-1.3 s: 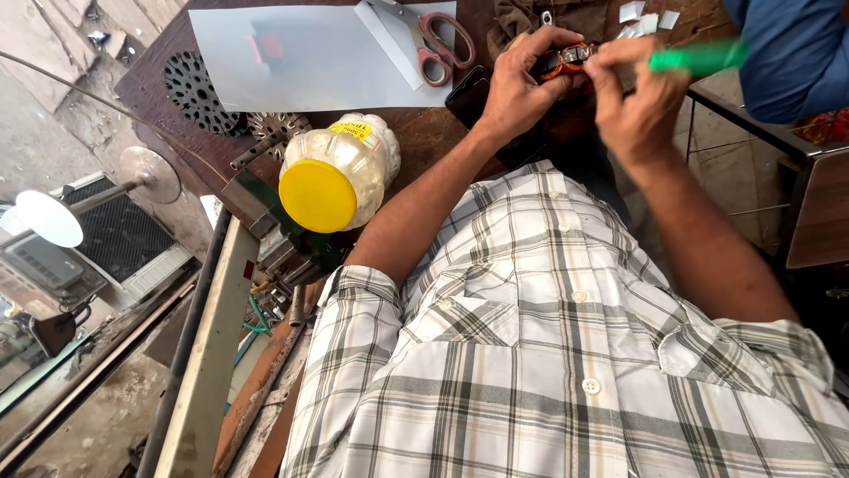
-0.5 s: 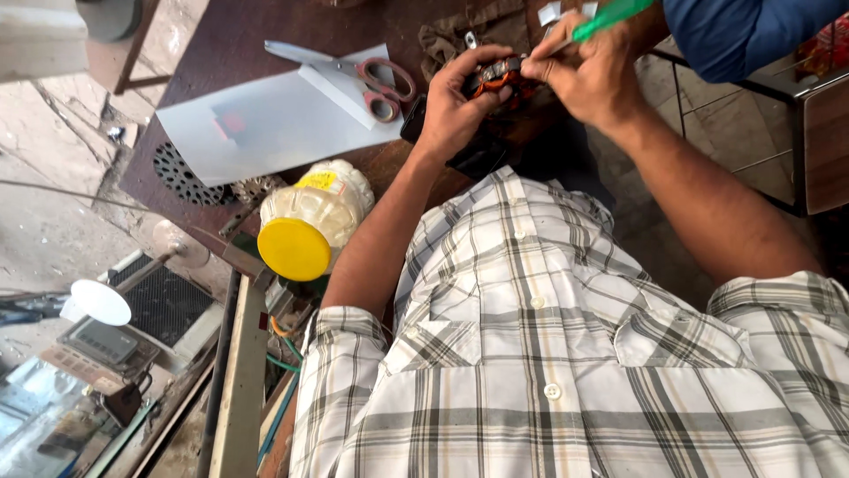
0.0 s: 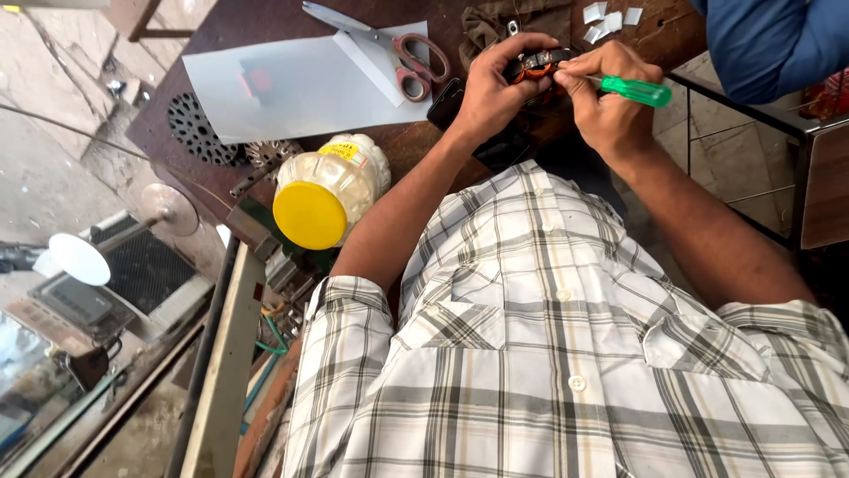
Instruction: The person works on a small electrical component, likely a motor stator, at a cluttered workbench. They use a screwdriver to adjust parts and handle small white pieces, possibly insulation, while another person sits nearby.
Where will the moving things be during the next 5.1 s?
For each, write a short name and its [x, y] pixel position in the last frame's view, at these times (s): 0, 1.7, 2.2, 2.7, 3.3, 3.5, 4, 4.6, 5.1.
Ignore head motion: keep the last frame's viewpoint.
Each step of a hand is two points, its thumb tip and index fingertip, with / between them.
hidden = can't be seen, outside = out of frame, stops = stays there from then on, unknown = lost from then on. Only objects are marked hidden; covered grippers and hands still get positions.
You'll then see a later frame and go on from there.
small motor stator with orange windings and shaft: [540, 66] [563, 99] [563, 99] [563, 99] [563, 99] [563, 99] [563, 99] [606, 10] [602, 33]
green-handled screwdriver: [616, 86] outside stops
small white insulation piece: hidden outside hidden hidden [701, 48] [684, 49] [714, 8] [634, 27] [611, 41]
left hand: [545, 86]/[551, 49] [546, 43]/[538, 15] [617, 99]/[629, 74] [647, 104]/[665, 82] [700, 65]/[709, 33] [679, 80]/[693, 38] [694, 59]/outside [602, 57]/outside [588, 54]/[580, 15]
right hand: [561, 70]/[574, 72] [593, 5]/outside outside [661, 37]/[665, 28] [695, 57]/[685, 26] [694, 45]/[692, 17] [721, 16]/[705, 16] [648, 34]/[652, 24] [623, 47]/[625, 36]

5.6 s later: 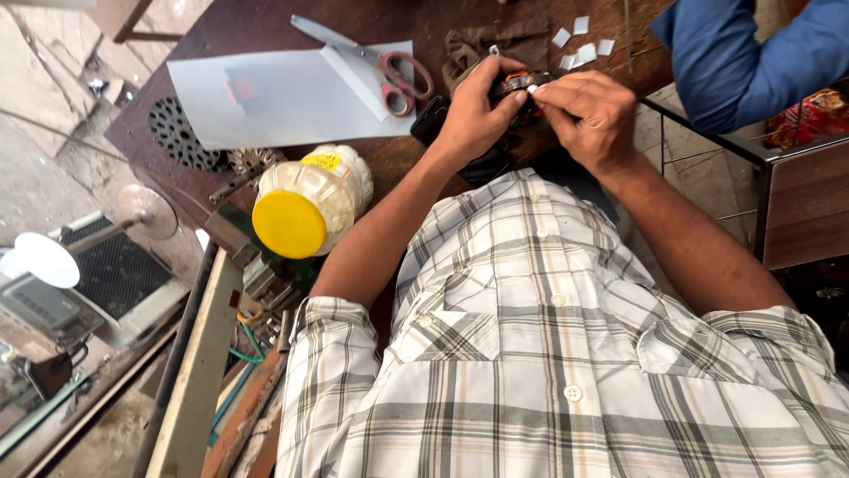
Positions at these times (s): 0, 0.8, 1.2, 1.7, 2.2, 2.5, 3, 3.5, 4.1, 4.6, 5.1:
small motor stator with orange windings and shaft: [519, 89] [519, 91] [524, 93] [535, 132] [535, 134] [538, 127] [547, 129] [526, 124] [529, 108] stops
green-handled screwdriver: [627, 24] [627, 24] [627, 24] hidden hidden hidden hidden hidden [577, 53] [624, 73] [598, 67]
left hand: [525, 93]/[521, 68] [522, 101]/[521, 83] [524, 102]/[520, 83] [528, 162]/[527, 123] [525, 169]/[520, 135] [528, 166]/[522, 135] [526, 164]/[526, 111] [513, 127]/[512, 49] [520, 118]/[532, 78] [522, 117]/[531, 80] [515, 116]/[527, 80]
right hand: [536, 96]/[538, 90] [538, 102]/[550, 78] [538, 102]/[539, 92] [537, 152]/[545, 112] [533, 159]/[541, 123] [534, 159]/[541, 124] [537, 146]/[545, 109] [614, 52]/[618, 49] [548, 76]/[569, 55] [555, 82]/[570, 76] [546, 86]/[558, 84]

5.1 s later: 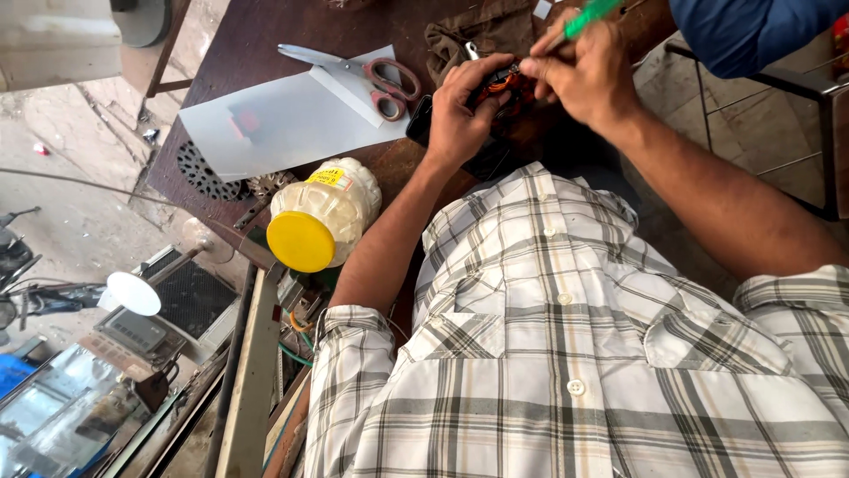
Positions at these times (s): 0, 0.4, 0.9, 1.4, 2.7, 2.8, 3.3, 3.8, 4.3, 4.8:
small motor stator with orange windings and shaft: [503, 84] [504, 84] [500, 73] [497, 76] [515, 81] [514, 81] [504, 65] [504, 65] [504, 65] [508, 73]
green-handled screwdriver: [574, 27] hidden hidden hidden hidden hidden outside outside hidden hidden
small white insulation piece: hidden hidden hidden hidden [554, 41] [550, 52] [537, 98] [532, 113] [524, 127] [544, 73]
left hand: [503, 94]/[506, 56] [502, 96]/[507, 58] [505, 95]/[501, 46] [505, 99]/[496, 46] [514, 103]/[510, 59] [521, 94]/[511, 59] [534, 101]/[525, 101] [535, 127]/[529, 119] [529, 139]/[520, 129] [515, 110]/[484, 77]
right hand: [527, 57]/[540, 53] [567, 12]/[580, 12] [524, 79]/[523, 70] [519, 87]/[517, 75] [558, 40]/[559, 38] [557, 49]/[555, 46] [549, 92]/[539, 87] [539, 108]/[534, 104] [530, 129]/[527, 115] [547, 84]/[548, 75]

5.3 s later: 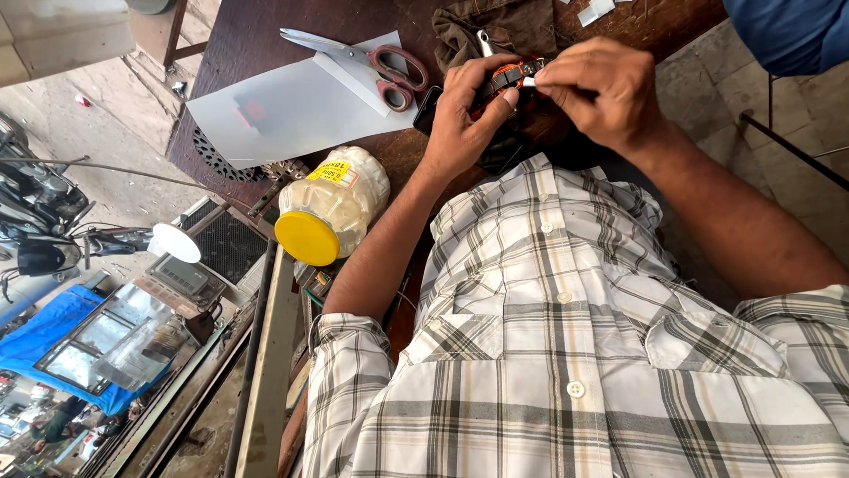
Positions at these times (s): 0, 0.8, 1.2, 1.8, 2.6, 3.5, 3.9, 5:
small motor stator with orange windings and shaft: [512, 78] [502, 82] [499, 83] [497, 85] [498, 89] [506, 88] [506, 80] [507, 96]
small white insulation piece: [529, 82] [524, 82] [520, 83] [522, 84] [513, 93] [512, 93] [513, 86] [522, 96]
left hand: [515, 96]/[513, 62] [515, 95]/[513, 68] [514, 94]/[512, 70] [515, 94]/[512, 52] [513, 99]/[516, 61] [508, 92]/[516, 54] [509, 97]/[516, 60] [519, 115]/[513, 79]
right hand: [540, 84]/[543, 80] [537, 91]/[536, 87] [528, 92]/[523, 89] [530, 91]/[531, 72] [522, 95]/[517, 82] [520, 97]/[516, 85] [527, 91]/[514, 85] [529, 99]/[539, 67]

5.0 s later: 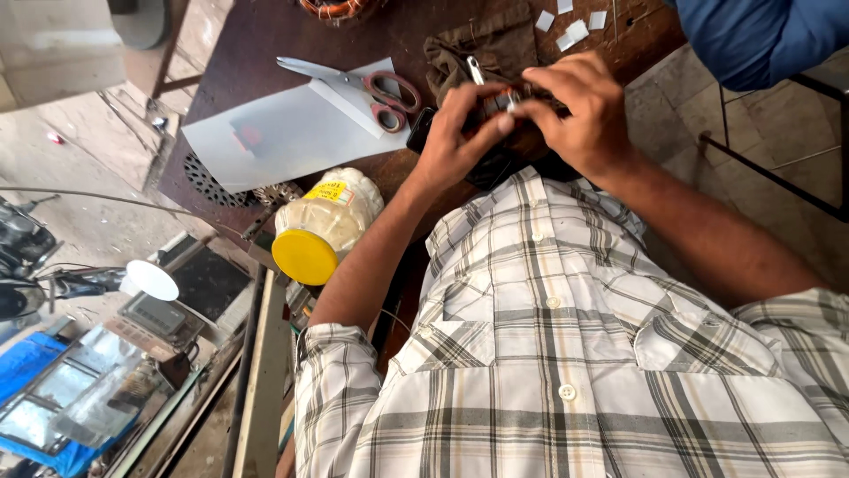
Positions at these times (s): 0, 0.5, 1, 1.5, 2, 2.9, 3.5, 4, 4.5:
small motor stator with orange windings and shaft: [499, 105] [508, 124] [508, 122] [510, 118] [513, 97] [515, 88] [503, 107] [511, 84] [505, 80]
small white insulation piece: hidden hidden hidden hidden [565, 27] [539, 53] [520, 71] hidden hidden
left hand: [509, 123]/[503, 89] [522, 151]/[501, 119] [523, 153]/[500, 124] [527, 144]/[501, 124] [510, 112]/[503, 68] [505, 109]/[495, 64] [513, 71]/[512, 65] [510, 45]/[509, 46] [482, 97]/[457, 70]
right hand: [519, 108]/[527, 78] [523, 144]/[527, 104] [523, 143]/[526, 102] [527, 130]/[526, 101] [567, 34]/[573, 15] [553, 35]/[558, 30] [523, 82]/[531, 73] [521, 89]/[519, 80] outside

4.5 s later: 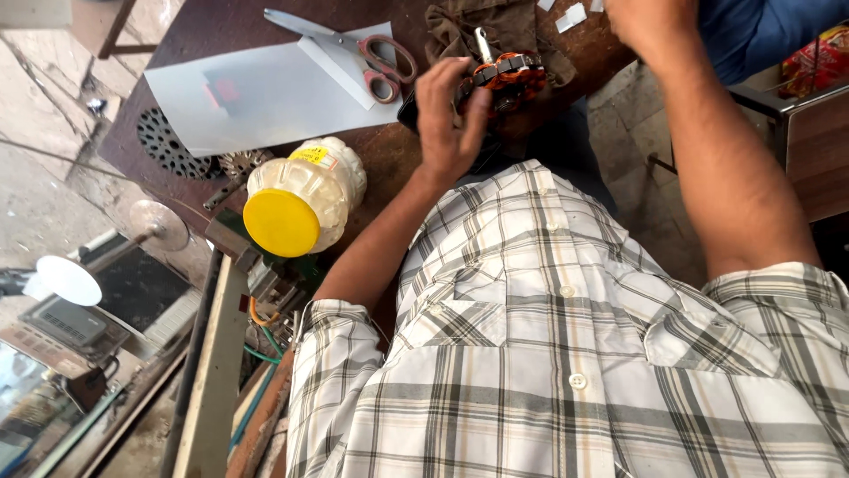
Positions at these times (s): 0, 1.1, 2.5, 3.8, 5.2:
small motor stator with orange windings and shaft: [505, 78] [508, 77] [528, 81] [539, 79] [539, 79]
green-handled screwdriver: hidden [531, 33] hidden outside outside
small white insulation piece: hidden hidden hidden outside [558, 70]
left hand: [481, 91]/[463, 61] [525, 88]/[522, 56] [519, 96]/[515, 41] [510, 42]/[504, 27] [553, 87]/[552, 73]
right hand: outside/[619, 6] [527, 53]/[539, 48] outside/[628, 1] outside [564, 69]/[559, 61]

